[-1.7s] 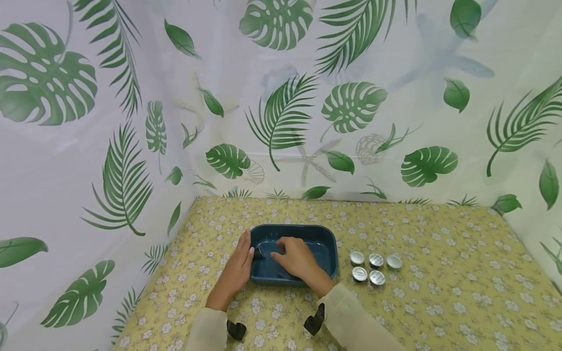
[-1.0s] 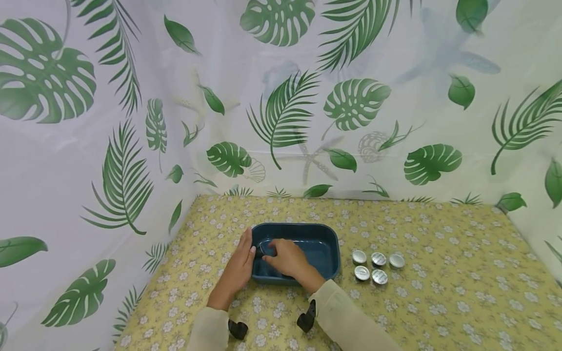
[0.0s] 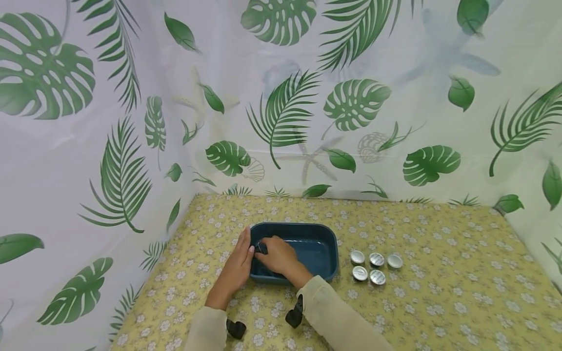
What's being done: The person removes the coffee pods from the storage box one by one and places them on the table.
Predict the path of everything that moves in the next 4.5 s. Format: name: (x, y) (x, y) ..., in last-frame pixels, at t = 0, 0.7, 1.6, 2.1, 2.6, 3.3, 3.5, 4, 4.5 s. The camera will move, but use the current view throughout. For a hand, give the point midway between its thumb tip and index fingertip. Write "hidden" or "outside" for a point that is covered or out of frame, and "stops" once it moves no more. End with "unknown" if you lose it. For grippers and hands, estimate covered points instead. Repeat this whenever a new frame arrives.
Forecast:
dark coffee pod with silver foil lid: (261, 249) (260, 249) (259, 250) (259, 252) (259, 252) (262, 252) (263, 252) (270, 253) (276, 254)
right hand: (268, 243) (267, 243) (266, 248) (265, 252) (266, 248) (268, 247) (270, 246) (276, 248) (282, 248)

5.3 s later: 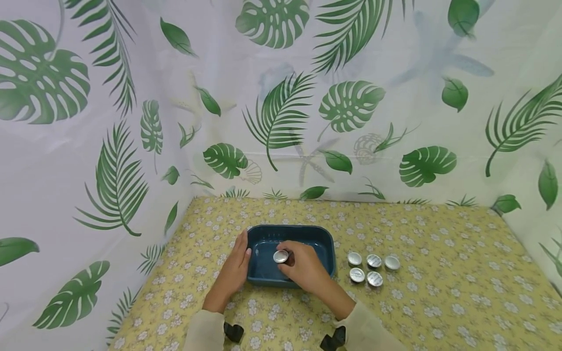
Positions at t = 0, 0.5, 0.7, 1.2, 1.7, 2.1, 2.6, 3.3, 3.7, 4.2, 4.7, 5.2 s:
dark coffee pod with silver foil lid: (281, 256) (288, 260) (291, 262) (302, 263) (313, 265) (322, 266) (333, 266) (360, 270) (374, 270) (390, 269) (395, 275) (396, 279)
right hand: (286, 250) (292, 255) (295, 256) (305, 256) (315, 258) (323, 258) (333, 259) (358, 261) (370, 261) (385, 261) (390, 268) (390, 271)

